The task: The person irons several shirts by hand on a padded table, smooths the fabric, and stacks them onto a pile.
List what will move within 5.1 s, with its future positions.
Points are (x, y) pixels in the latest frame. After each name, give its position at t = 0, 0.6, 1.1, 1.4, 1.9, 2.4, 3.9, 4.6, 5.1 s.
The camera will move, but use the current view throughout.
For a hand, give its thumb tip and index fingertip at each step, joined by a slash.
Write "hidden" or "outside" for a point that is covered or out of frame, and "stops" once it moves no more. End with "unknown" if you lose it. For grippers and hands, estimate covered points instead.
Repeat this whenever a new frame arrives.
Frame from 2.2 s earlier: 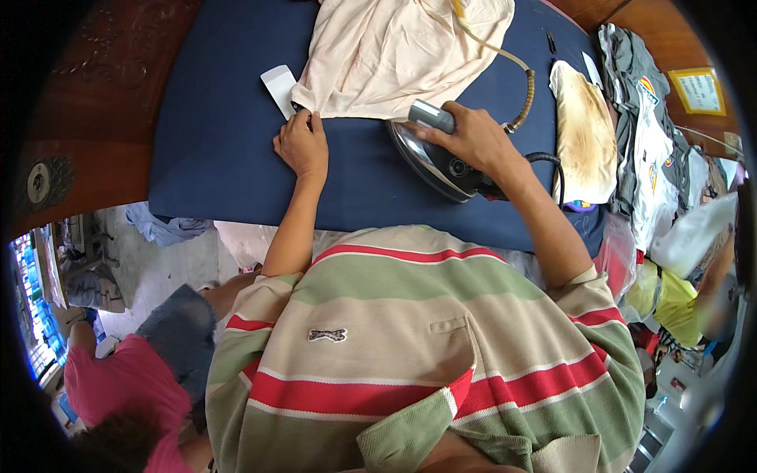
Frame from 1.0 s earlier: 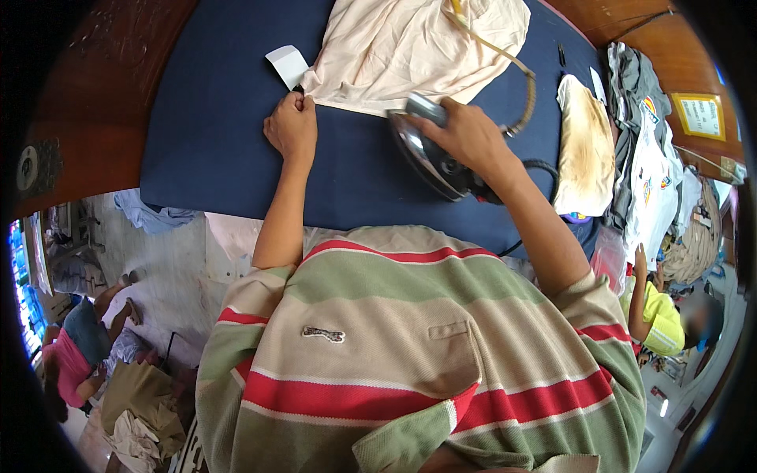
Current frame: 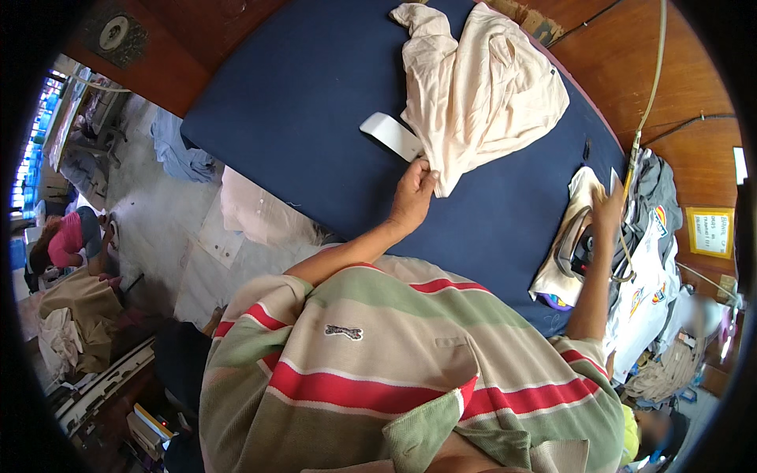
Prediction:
steam iron: (580, 246) (582, 255) (587, 270) (587, 270) (587, 270) (587, 270) (538, 213) (446, 141) (408, 101)
cream buttoned shirt: (479, 95) (483, 79) (451, 60) (379, 99) (346, 129) (62, 116) (348, 165) (339, 162) (338, 163)
left hand: (436, 172)/(435, 171) (458, 196)/(460, 189) (359, 20)/(364, 28) (259, 33)/(275, 27) outside unknown
right hand: (597, 186)/(615, 175) (399, 134)/(396, 126) (522, 74)/(507, 75) (526, 61)/(524, 84) outside unknown

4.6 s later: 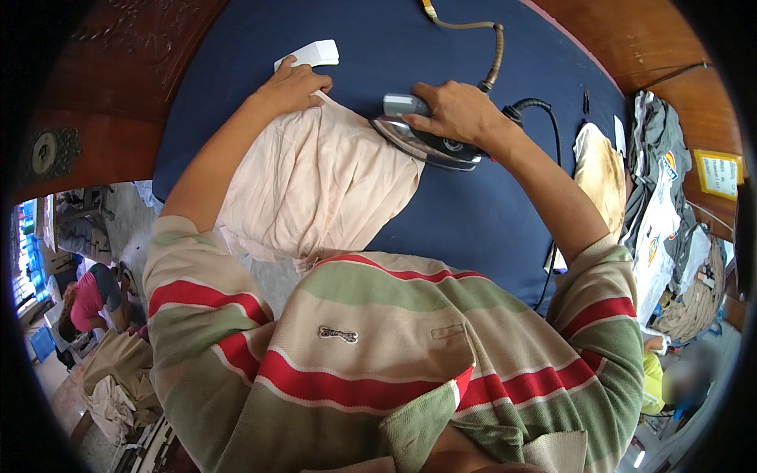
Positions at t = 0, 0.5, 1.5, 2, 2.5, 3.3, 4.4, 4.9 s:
steam iron: (428, 138) (372, 109) (480, 158) (600, 200) (603, 226) hidden hidden hidden
cream buttoned shirt: (319, 180) (319, 179) (318, 174) (318, 174) (260, 252) (174, 386) (95, 368) (78, 357)
left hand: (318, 104)/(322, 91) (300, 85)/(297, 80) (290, 85)/(295, 82) (324, 163)/(309, 154) (162, 248)/(183, 222) (136, 445)/(127, 439) (97, 432)/(98, 428) (93, 414)/(96, 413)
right hand: (409, 116)/(420, 96) (337, 82)/(351, 64) (469, 133)/(479, 112) (613, 177)/(624, 173) (451, 146)/(445, 135) (204, 303)/(199, 303) (51, 296)/(51, 290) (33, 302)/(34, 301)

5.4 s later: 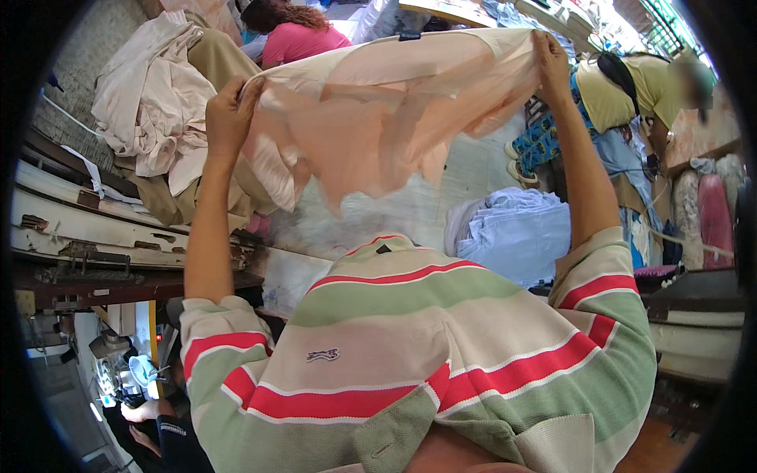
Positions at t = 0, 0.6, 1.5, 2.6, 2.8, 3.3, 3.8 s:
cream buttoned shirt: (384, 112) (428, 72) (455, 26) (439, 11) (429, 24) outside outside
left hand: (264, 85)/(255, 92) (267, 82)/(263, 76) (332, 10)/(328, 15) (363, 6)/(367, 9) (356, 8)/(364, 8) (290, 0)/(288, 1) (250, 13)/(242, 22)
right hand: (537, 34)/(526, 36) (506, 32)/(505, 27) (518, 22)/(516, 26) (512, 16)/(493, 13) (498, 6)/(479, 4) outside outside

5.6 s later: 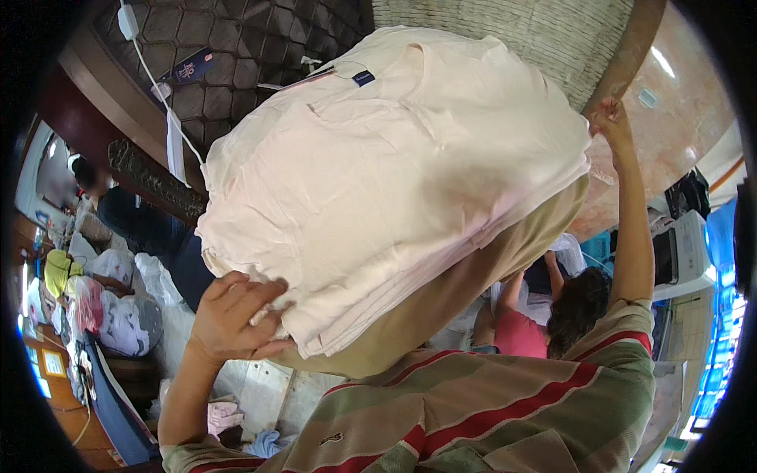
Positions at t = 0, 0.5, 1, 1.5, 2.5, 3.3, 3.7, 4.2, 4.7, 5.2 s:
cream buttoned shirt: (390, 177) (378, 189) (379, 184) (384, 197) (382, 201) (362, 174) (362, 174) (362, 174) hidden hidden
left hand: (281, 329)/(269, 304) (272, 113)/(261, 115) (248, 107)/(238, 109) (347, 80)/(342, 62) (368, 94)/(369, 74) (299, 97)/(297, 69) (166, 207)/(179, 172) (218, 400)/(222, 395) (201, 424)/(204, 425) (203, 434)/(205, 442)
right hand: (588, 95)/(593, 82) (424, 28)/(428, 26) (396, 18)/(405, 17) (417, 82)/(425, 74) (397, 97)/(381, 77) (391, 104)/(377, 75) (319, 118)/(295, 80) (145, 338)/(129, 289) (222, 346)/(224, 337) (193, 302)/(199, 297)

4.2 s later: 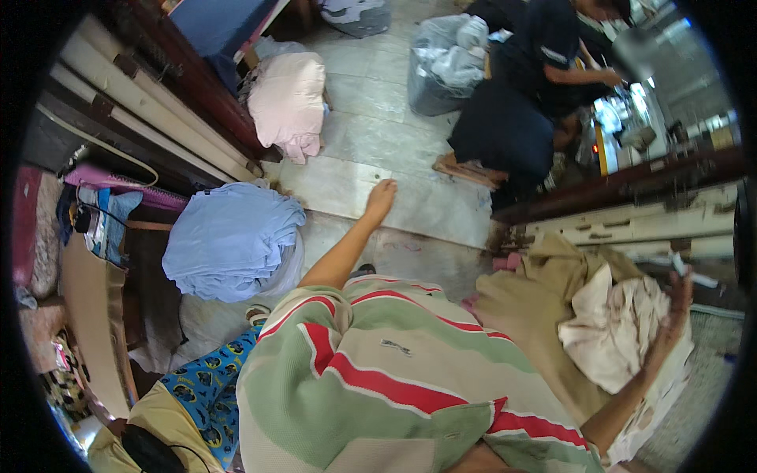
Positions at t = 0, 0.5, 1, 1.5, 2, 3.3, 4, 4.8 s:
cream buttoned shirt: (287, 103) (287, 103) (287, 103) (297, 88) (290, 31) outside outside outside
left hand: (393, 182)/(395, 181) (301, 120)/(296, 122) (272, 114)/(259, 117) (272, 110)/(262, 113) (285, 41)/(288, 41) outside outside/(256, 2) outside
right hand: (666, 318)/(686, 278) (490, 205)/(490, 198) (497, 130)/(497, 133) (427, 46)/(423, 47) (329, 13)/(314, 13) outside outside outside

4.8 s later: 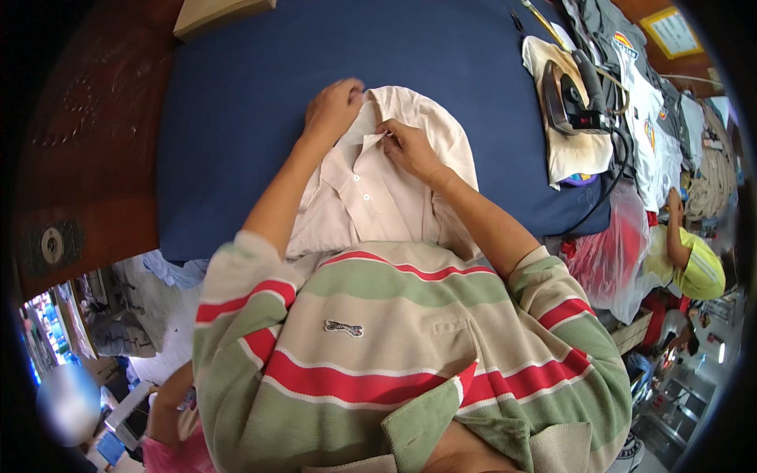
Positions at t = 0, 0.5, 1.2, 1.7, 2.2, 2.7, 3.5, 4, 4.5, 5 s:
cream buttoned shirt: (384, 177) (385, 179) (388, 159) (379, 167) (373, 174) (373, 173) (374, 171) (374, 170) (379, 165) (383, 184)
black thread snips: (517, 22) (517, 22) (516, 21) (445, 19) (363, 121) (365, 129) (367, 130) (368, 130) (474, 25) (498, 45)
left hand: (359, 98)/(361, 91) (361, 116)/(358, 118) (345, 114)/(343, 117) (339, 112)/(337, 115) (343, 108)/(343, 112) (344, 104)/(344, 109) (345, 101)/(346, 107) (344, 99)/(344, 104) (308, 112)/(303, 100) (341, 124)/(353, 120)
right hand: (385, 141)/(380, 132) (385, 145)/(380, 131) (508, 31)/(514, 22) (462, 26)/(456, 25) (374, 133)/(378, 128) (373, 140)/(373, 137) (373, 142)/(373, 141) (375, 139)/(375, 138) (473, 32)/(479, 20) (393, 130)/(395, 139)

